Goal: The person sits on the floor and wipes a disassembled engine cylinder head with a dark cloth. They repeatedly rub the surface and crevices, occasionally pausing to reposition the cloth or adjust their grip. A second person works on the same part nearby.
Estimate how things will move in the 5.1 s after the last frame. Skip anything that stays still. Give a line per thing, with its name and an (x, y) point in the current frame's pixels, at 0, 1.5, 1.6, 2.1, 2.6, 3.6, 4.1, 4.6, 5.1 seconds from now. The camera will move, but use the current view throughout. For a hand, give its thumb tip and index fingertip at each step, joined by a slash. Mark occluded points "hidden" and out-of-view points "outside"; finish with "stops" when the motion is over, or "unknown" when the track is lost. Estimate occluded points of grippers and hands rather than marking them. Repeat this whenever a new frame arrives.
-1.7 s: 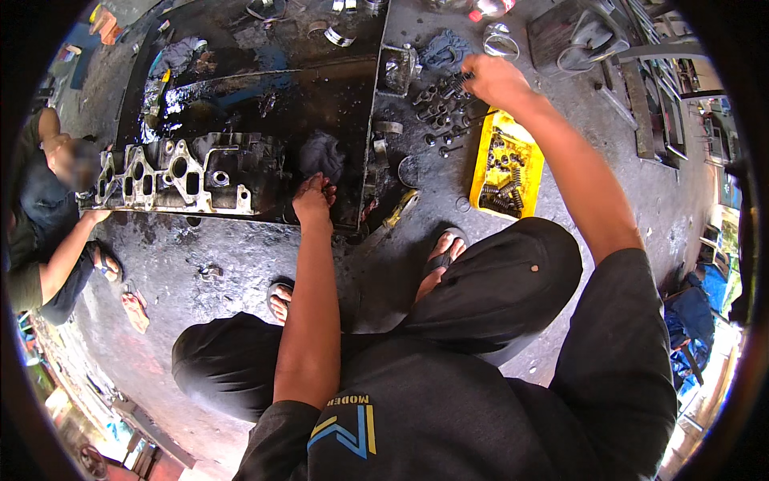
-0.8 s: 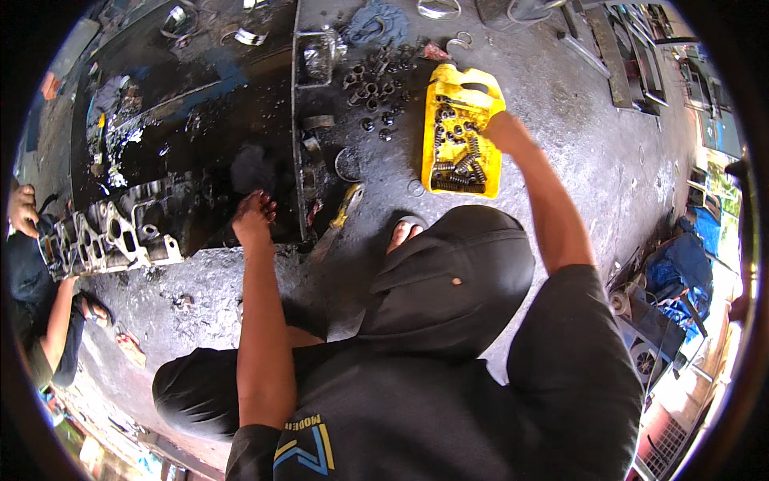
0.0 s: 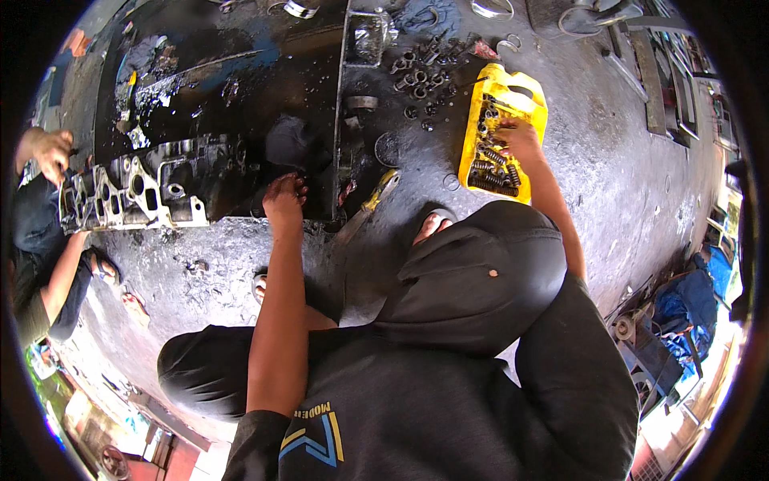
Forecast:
dark grey cloth: (288, 141) (305, 130) (302, 137) (285, 133) (302, 100) (294, 115) (303, 128) (296, 139) (306, 111)
left hand: (291, 178)/(296, 174) (318, 164)/(316, 164) (320, 163)/(316, 161) (278, 145)/(293, 130) (313, 149)/(311, 148) (270, 134)/(298, 113) (285, 138)/(306, 125) (295, 155)/(296, 145) (265, 160)/(277, 151)
right hand: (492, 134)/(492, 126) (327, 149)/(310, 119) (314, 149)/(308, 124) (295, 139)/(302, 124) (301, 107)/(316, 86) (294, 141)/(285, 109) (290, 124)/(293, 114) (276, 121)/(284, 134) (284, 116)/(288, 110)

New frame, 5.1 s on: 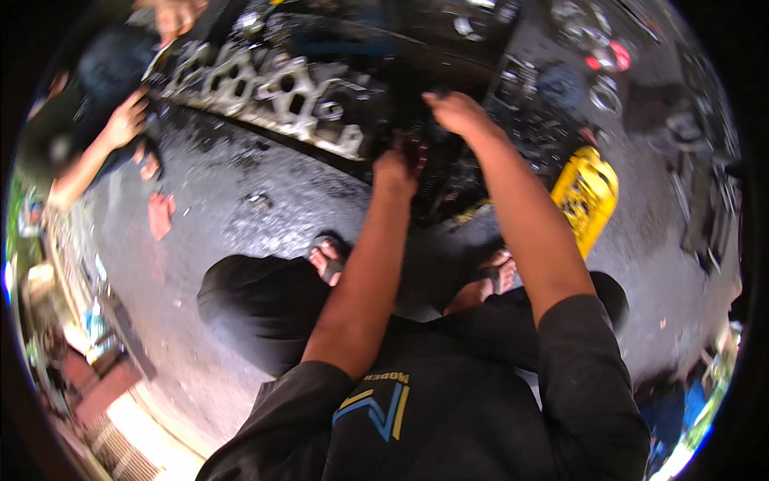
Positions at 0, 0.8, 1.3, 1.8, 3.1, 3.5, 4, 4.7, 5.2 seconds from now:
dark grey cloth: (440, 114) (442, 116) (442, 116) (442, 116) (409, 131) (416, 141) (409, 134) (405, 126) (417, 129)
metal valve spring: hidden hidden (569, 147) (534, 158) hidden hidden hidden hidden hidden
left hand: (390, 136)/(404, 134) (408, 143)/(411, 144) (407, 149)/(410, 149) (402, 159)/(404, 158) (415, 166)/(409, 161) (393, 133)/(411, 128) (387, 138)/(397, 138) (396, 138)/(413, 135) (408, 139)/(423, 136)
right hand: (424, 108)/(425, 106) (570, 51)/(563, 54) (566, 157)/(571, 141) (540, 164)/(538, 149) (417, 141)/(428, 125) (416, 154)/(422, 126) (412, 122)/(422, 121) (423, 159)/(407, 136) (418, 120)/(425, 109)

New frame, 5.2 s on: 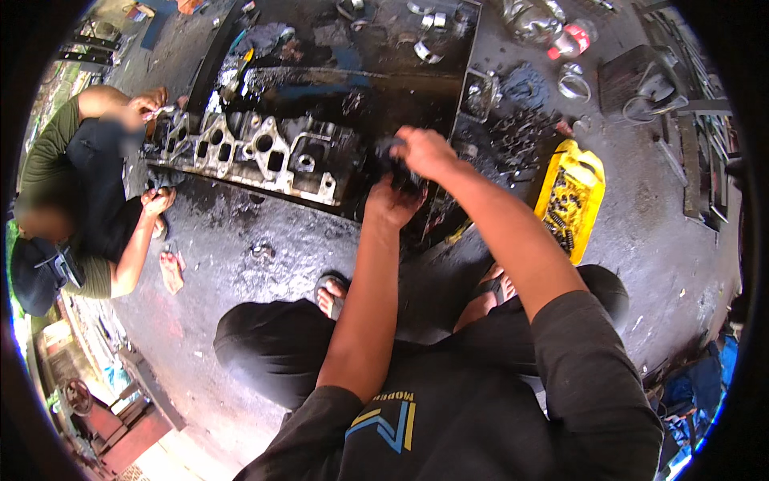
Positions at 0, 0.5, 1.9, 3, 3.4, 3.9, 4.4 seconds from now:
dark grey cloth: (394, 161) (399, 141) (414, 148) (414, 148) (414, 148) (414, 148) (402, 141)
metal valve spring: hidden hidden (561, 107) (556, 219) hidden hidden hidden
left hand: (389, 172)/(403, 166) (390, 194)/(391, 195) (385, 158)/(394, 156) (401, 181)/(405, 181) (393, 184)/(398, 185) (374, 178)/(393, 174) (406, 197)/(398, 194)
right hand: (393, 153)/(399, 140) (390, 158)/(407, 159) (566, 107)/(567, 93) (553, 234)/(559, 212) (562, 220)/(569, 206) (414, 179)/(416, 172) (410, 142)/(400, 121)

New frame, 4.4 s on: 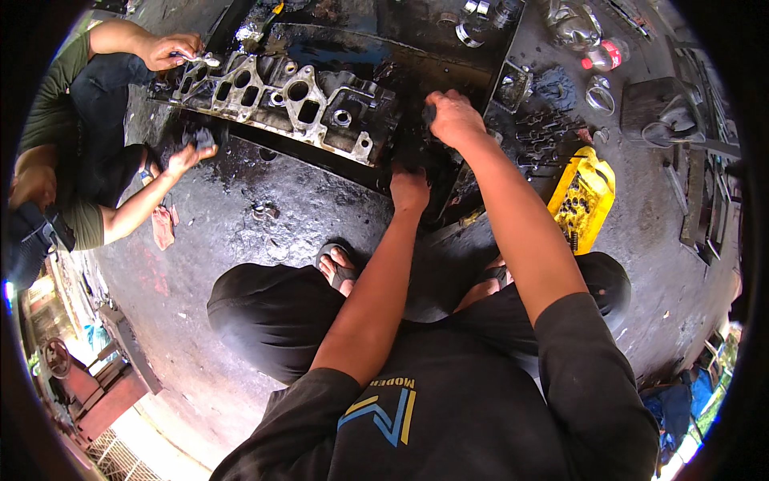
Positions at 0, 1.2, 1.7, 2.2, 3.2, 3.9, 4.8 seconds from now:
dark grey cloth: (430, 117) (410, 143) (419, 110) (420, 128) (449, 112) (444, 105) (431, 106)
metal valve spring: hidden hidden hidden hidden hidden (426, 124) (549, 99)
left hand: (423, 173)/(415, 170) (392, 135)/(407, 136) (399, 168)/(397, 170) (389, 144)/(404, 137) (422, 137)/(425, 136) (412, 131)/(414, 125) (414, 124)/(416, 118)
right hand: (439, 119)/(432, 97) (417, 151)/(414, 131) (422, 130)/(434, 107) (425, 143)/(436, 122) (441, 108)/(447, 120) (437, 103)/(433, 107) (409, 110)/(415, 113)

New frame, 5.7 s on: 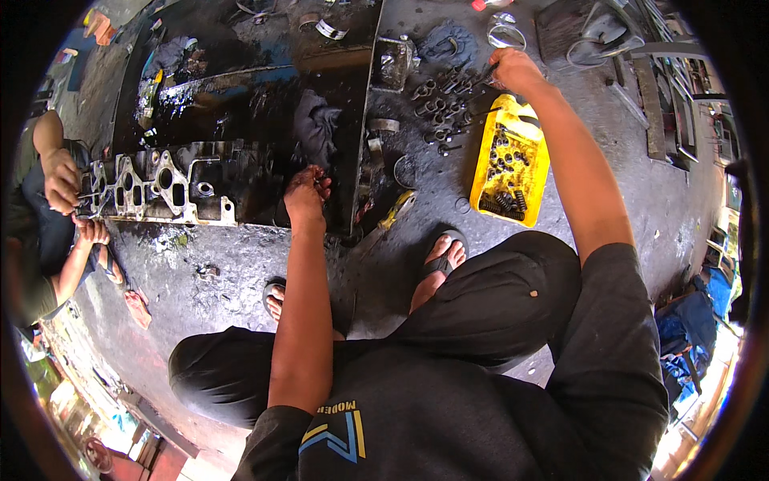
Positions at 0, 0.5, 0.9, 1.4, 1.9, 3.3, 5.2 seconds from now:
dark grey cloth: (315, 125) (315, 125) (315, 125) (315, 125) (327, 143) (335, 151) (325, 147)
metal valve spring: (487, 73) (520, 90) hidden hidden hidden hidden hidden
left hand: (309, 169)/(315, 168) (310, 176)/(314, 174) (315, 203)/(311, 198) (330, 195)/(308, 185) (321, 173)/(325, 168) (310, 155)/(317, 141) (299, 159)/(307, 157)
right hand: (497, 77)/(493, 63) (523, 91)/(526, 93) (516, 204)/(524, 182) (362, 136)/(332, 117) (333, 160)/(323, 128) (323, 128)/(321, 130) (462, 17)/(461, 1)

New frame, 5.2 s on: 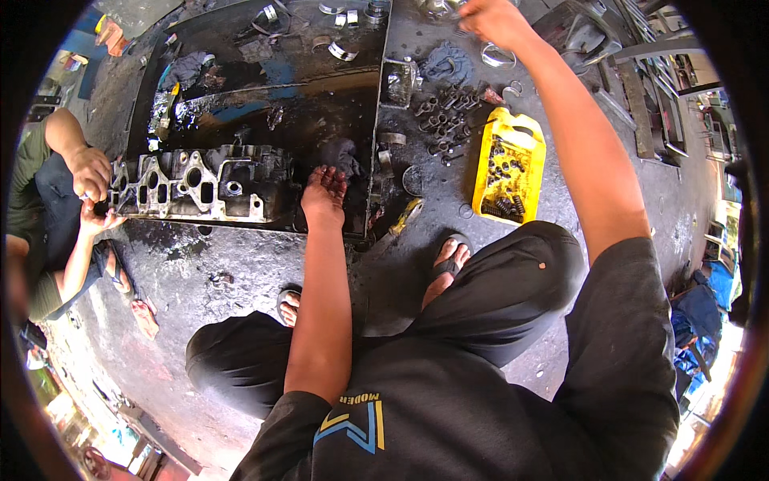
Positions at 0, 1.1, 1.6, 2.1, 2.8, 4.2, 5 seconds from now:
metal valve spring: (454, 14) (526, 115) hidden hidden hidden hidden hidden
handful of valve springs: (503, 208) (503, 208) (503, 208) (498, 203) (495, 199) (417, 151) hidden
left hand: (314, 170)/(321, 169) (318, 183)/(326, 184) (333, 196)/(338, 196) (327, 197)/(331, 196) (321, 200)/(325, 198) (330, 206)/(334, 199) (349, 226)/(336, 207)
right hand: (459, 39)/(457, 25) (525, 116)/(523, 112) (516, 202)/(514, 191) (504, 208)/(499, 197) (497, 209)/(498, 187) (410, 146)/(417, 147) (529, 179)/(529, 182)

